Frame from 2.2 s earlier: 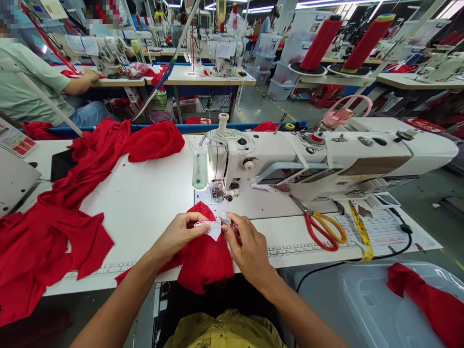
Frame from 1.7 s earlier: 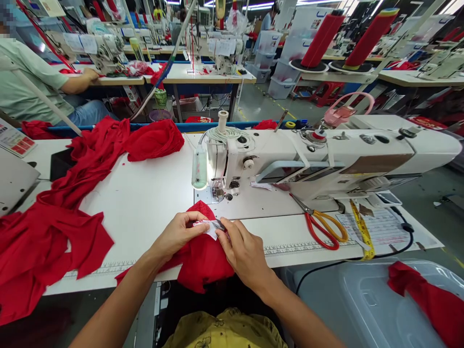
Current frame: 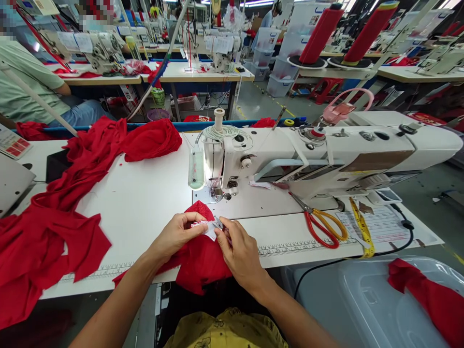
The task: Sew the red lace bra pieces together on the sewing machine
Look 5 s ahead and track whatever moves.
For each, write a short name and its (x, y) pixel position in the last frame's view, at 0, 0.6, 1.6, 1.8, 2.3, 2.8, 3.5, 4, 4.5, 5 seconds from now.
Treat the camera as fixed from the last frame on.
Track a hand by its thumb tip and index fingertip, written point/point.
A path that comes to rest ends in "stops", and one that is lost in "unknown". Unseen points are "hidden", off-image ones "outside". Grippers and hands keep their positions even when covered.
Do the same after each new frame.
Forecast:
pink thread snips: (220, 224) (217, 225) (217, 224) (222, 221) (231, 227) (232, 225) (235, 225) (222, 228) (230, 224) (231, 226)
right hand: (219, 230)/(217, 218) (217, 230)/(216, 220) (217, 230)/(217, 217) (222, 228)/(219, 218) (217, 229)/(232, 236) (217, 228)/(224, 236) (224, 226)/(226, 215) (220, 230)/(221, 221) (225, 227)/(224, 217) (216, 228)/(219, 232)

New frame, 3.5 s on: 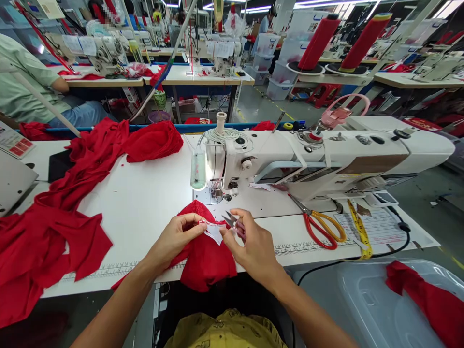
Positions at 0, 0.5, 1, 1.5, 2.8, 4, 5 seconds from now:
red lace bra piece: (206, 253) (205, 254) (207, 253) (204, 253) (222, 265) (220, 232) (217, 220)
pink thread snips: (236, 225) (222, 228) (230, 224) (231, 226) (336, 233) (261, 196) (261, 196)
left hand: (210, 223)/(209, 228) (210, 221)/(211, 226) (211, 223)/(210, 228) (208, 221)/(207, 227) (148, 249)/(142, 244) (132, 257)/(159, 225) (204, 229)/(215, 223)
right hand: (224, 226)/(226, 216) (221, 231)/(221, 221) (226, 227)/(224, 217) (217, 229)/(219, 232) (300, 226)/(301, 237) (242, 237)/(234, 217) (223, 225)/(215, 220)

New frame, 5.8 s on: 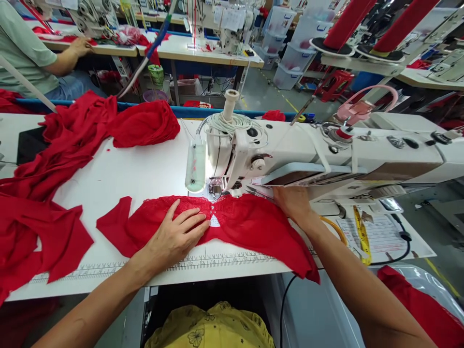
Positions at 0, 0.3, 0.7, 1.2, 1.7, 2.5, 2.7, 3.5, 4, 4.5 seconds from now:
left hand: (197, 230)/(210, 224) (199, 230)/(211, 223) (206, 214)/(203, 221) (210, 212)/(206, 219) (206, 221)/(213, 218) (203, 227)/(210, 222) stops

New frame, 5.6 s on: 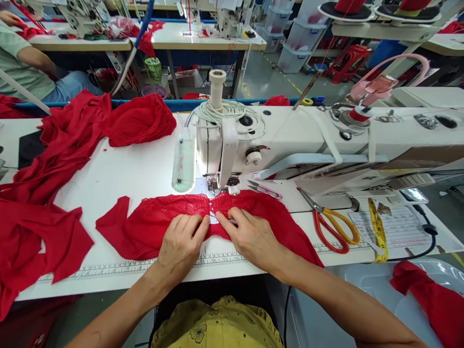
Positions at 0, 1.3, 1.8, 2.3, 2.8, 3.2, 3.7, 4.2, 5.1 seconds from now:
red lace bra piece: (212, 218) (212, 217) (213, 217) (213, 218) (212, 220) (213, 224) (158, 301) (135, 305) (158, 290)
thin metal tweezers: hidden hidden hidden hidden hidden hidden (206, 267) (194, 261) (218, 245)
left hand: (199, 228)/(210, 218) (203, 223)/(205, 209) (201, 223)/(210, 219) (197, 225)/(209, 219) (195, 226)/(209, 220) (208, 220)/(203, 199) (142, 257)/(140, 271) (134, 290)/(151, 285) (168, 255)/(171, 262)
right hand: (234, 225)/(220, 212) (216, 228)/(217, 205) (216, 228)/(217, 205) (217, 228)/(216, 206) (232, 211)/(225, 197) (245, 208)/(241, 208) (178, 276)/(161, 266) (162, 277)/(168, 277) (190, 252)/(204, 261)

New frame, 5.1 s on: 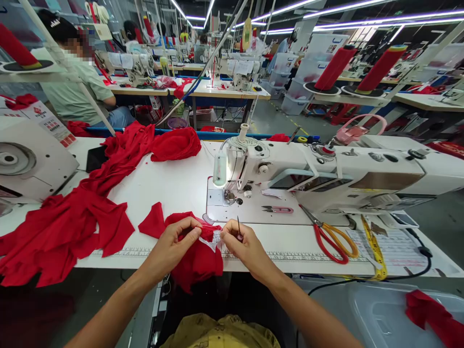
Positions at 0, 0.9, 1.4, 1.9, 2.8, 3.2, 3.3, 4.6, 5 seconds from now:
red lace bra piece: (196, 253) (199, 251) (193, 253) (190, 254) (181, 227) (199, 231) (198, 231) (194, 222) (196, 225)
thin metal tweezers: (239, 228) (247, 231) (255, 227) (231, 231) (222, 207) (237, 212) (235, 213) (231, 219) (234, 217)
white paper scrap: (219, 242) (222, 241) (226, 241) (237, 230) (253, 213) stops
left hand: (206, 227)/(204, 237) (205, 224)/(203, 234) (195, 220)/(194, 227) (197, 221)/(196, 228) (213, 191)/(203, 197) (222, 197)/(214, 204) (222, 198)/(214, 205) (215, 231)/(220, 222) (205, 223)/(211, 214)
right hand: (219, 231)/(227, 241) (221, 232)/(219, 228) (234, 229)/(234, 231) (210, 234)/(203, 219) (205, 213)/(213, 221) (226, 219)/(234, 226) (226, 220)/(234, 227) (237, 213)/(221, 205) (231, 216)/(227, 215)

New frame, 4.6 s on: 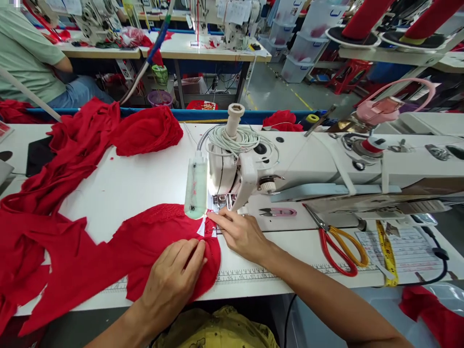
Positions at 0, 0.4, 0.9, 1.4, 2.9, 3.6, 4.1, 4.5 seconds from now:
red lace bra piece: (170, 246) (172, 253) (173, 256) (176, 256) (169, 253) (173, 247) (174, 239) (174, 238)
thin metal tweezers: (220, 233) (222, 234) (213, 249) (227, 243) (218, 245) (223, 238) (226, 235) (226, 233)
left hand: (198, 257)/(205, 243) (185, 246)/(193, 233) (192, 235)/(203, 235) (188, 239)/(203, 240) (215, 252)/(215, 225) (208, 241)/(215, 217) (207, 231)/(215, 211) (206, 230)/(214, 210)
right hand: (228, 224)/(207, 215) (219, 235)/(214, 231) (220, 249)/(214, 249) (227, 240)/(219, 241) (228, 234)/(215, 230) (231, 226)/(215, 219) (230, 224)/(220, 221) (234, 222)/(230, 226)

